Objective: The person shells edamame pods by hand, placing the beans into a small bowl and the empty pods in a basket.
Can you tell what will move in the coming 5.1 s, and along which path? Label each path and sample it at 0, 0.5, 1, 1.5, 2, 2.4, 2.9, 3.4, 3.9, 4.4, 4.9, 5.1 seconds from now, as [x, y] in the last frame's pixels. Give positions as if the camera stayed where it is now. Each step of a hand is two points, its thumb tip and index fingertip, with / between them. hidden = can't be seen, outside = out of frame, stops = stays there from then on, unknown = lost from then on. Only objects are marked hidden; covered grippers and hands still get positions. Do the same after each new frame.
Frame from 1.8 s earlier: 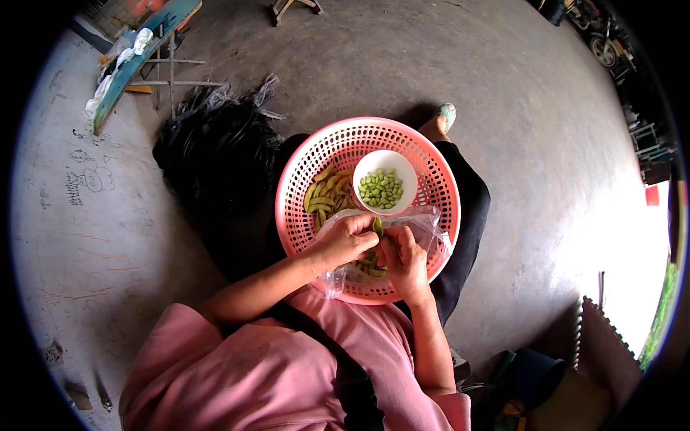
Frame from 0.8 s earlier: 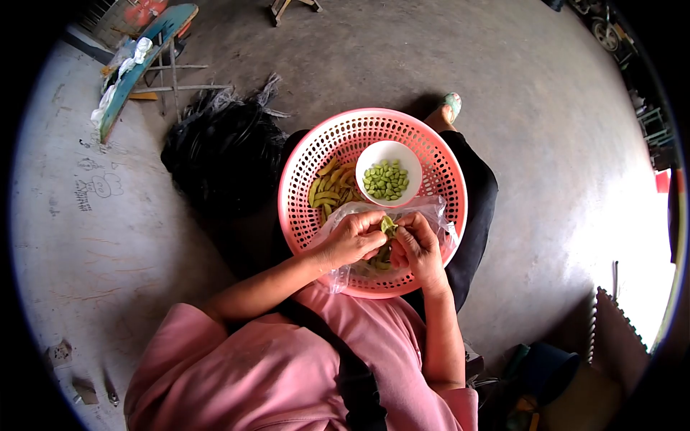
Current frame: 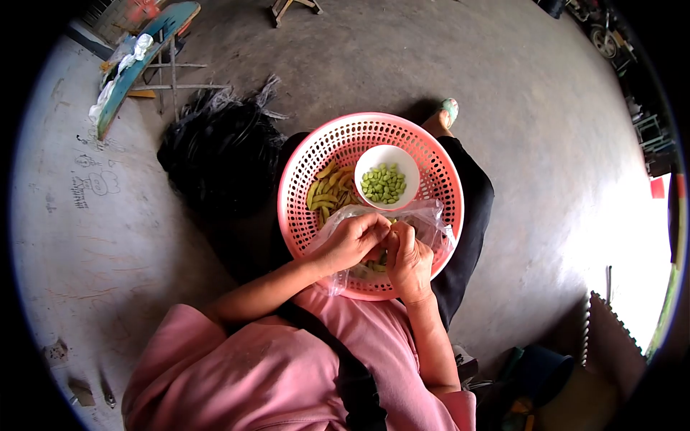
small white bowl of beans: [387, 177] [387, 177] [387, 177] [387, 177] [387, 177] [387, 177] [387, 177] [387, 177] [390, 179] [442, 141] [386, 183] [365, 210]
clear plastic bag of pods: [381, 250] [381, 250] [381, 250] [381, 250] [381, 250] [381, 250] [381, 250] [381, 250] [381, 250] [370, 247] [358, 246] [341, 238]
green edamame pod: [390, 223] [391, 234] [388, 234] [393, 220] hidden hidden hidden [449, 167] hidden hidden hidden hidden
left hand: [388, 229]/[391, 231] [388, 240]/[391, 243] [383, 241]/[386, 240] [382, 246]/[385, 247] [395, 217]/[400, 219] [402, 158]/[414, 149] [324, 156]/[330, 129] [319, 159]/[324, 134] [317, 156]/[325, 133] [349, 233]/[359, 217] [356, 242]/[363, 235] [350, 217]/[357, 185]
right hand: [391, 234]/[396, 228] [396, 236]/[396, 230] [390, 240]/[389, 229] [399, 233]/[405, 217] [387, 240]/[390, 236] [380, 244]/[385, 238] [389, 236]/[390, 229] [451, 180]/[451, 175] [410, 191]/[420, 191] [453, 161]/[450, 160] [403, 192]/[406, 191] [381, 211]/[389, 209]

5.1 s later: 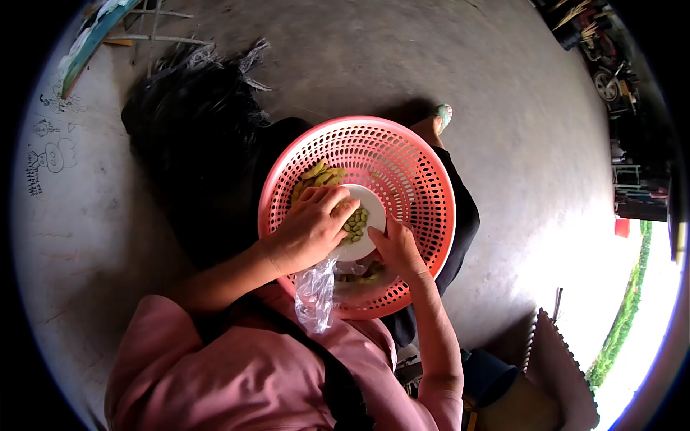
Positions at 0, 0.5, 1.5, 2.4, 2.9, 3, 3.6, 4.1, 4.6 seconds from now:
small white bowl of beans: [354, 222] [349, 216] [350, 216] [350, 219] [348, 218] [347, 217] [349, 218] [347, 212] [361, 208]
left hand: [343, 236]/[358, 205] [336, 236]/[341, 181] [336, 235]/[341, 181] [336, 236]/[345, 184] [338, 234]/[347, 186] [338, 233]/[345, 185] [339, 236]/[348, 187] [336, 225]/[344, 184] [348, 226]/[354, 218]
right hand: [371, 227]/[377, 223] [385, 193]/[385, 185] [394, 181]/[394, 170] [376, 215]/[379, 214] [362, 219]/[363, 217] [360, 217]/[361, 214] [369, 214]/[367, 212] [356, 213]/[358, 211] [354, 233]/[359, 223]

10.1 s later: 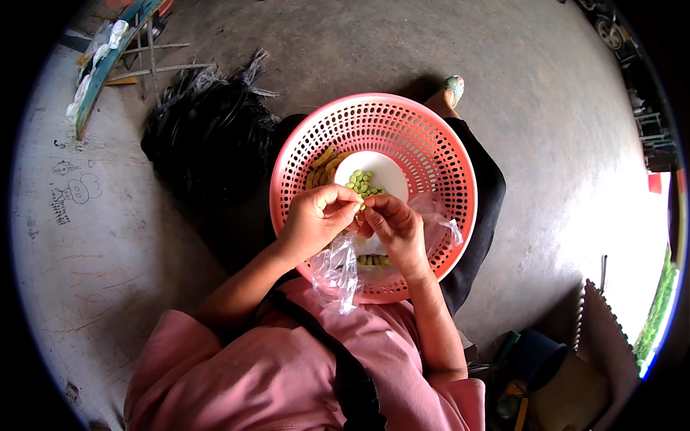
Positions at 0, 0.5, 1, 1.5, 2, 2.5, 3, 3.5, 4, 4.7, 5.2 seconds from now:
pink plastic basket: [373, 197] [373, 197] [373, 197] [373, 197] [373, 197] [373, 197] [373, 197] [373, 197] [379, 202] [368, 211] [368, 211]
small white bowl of beans: [371, 187] [371, 187] [371, 187] [371, 187] [371, 187] [371, 188] [394, 157] [388, 160] stops
clear plastic bag of pods: [371, 253] [371, 253] [371, 253] [371, 253] [371, 253] [371, 253] [371, 253] [381, 250] [379, 245] [406, 242] [391, 262]
left hand: [357, 207]/[359, 203] [353, 206]/[354, 201] [352, 205]/[349, 199] [354, 207]/[351, 200] [347, 201]/[344, 195] [344, 201]/[343, 198] [350, 211]/[350, 208] [339, 190]/[337, 185] [276, 158]/[282, 149] [385, 260]/[380, 255] [377, 260]/[375, 253]
right hand: [365, 213]/[361, 205] [372, 212]/[364, 202] [362, 217]/[357, 200] [364, 215]/[360, 200] [373, 210]/[374, 190] [406, 184]/[413, 177] [413, 171]/[424, 161] [404, 255]/[407, 254] [391, 248]/[389, 240] [383, 253]/[390, 249] [385, 258]/[390, 252]

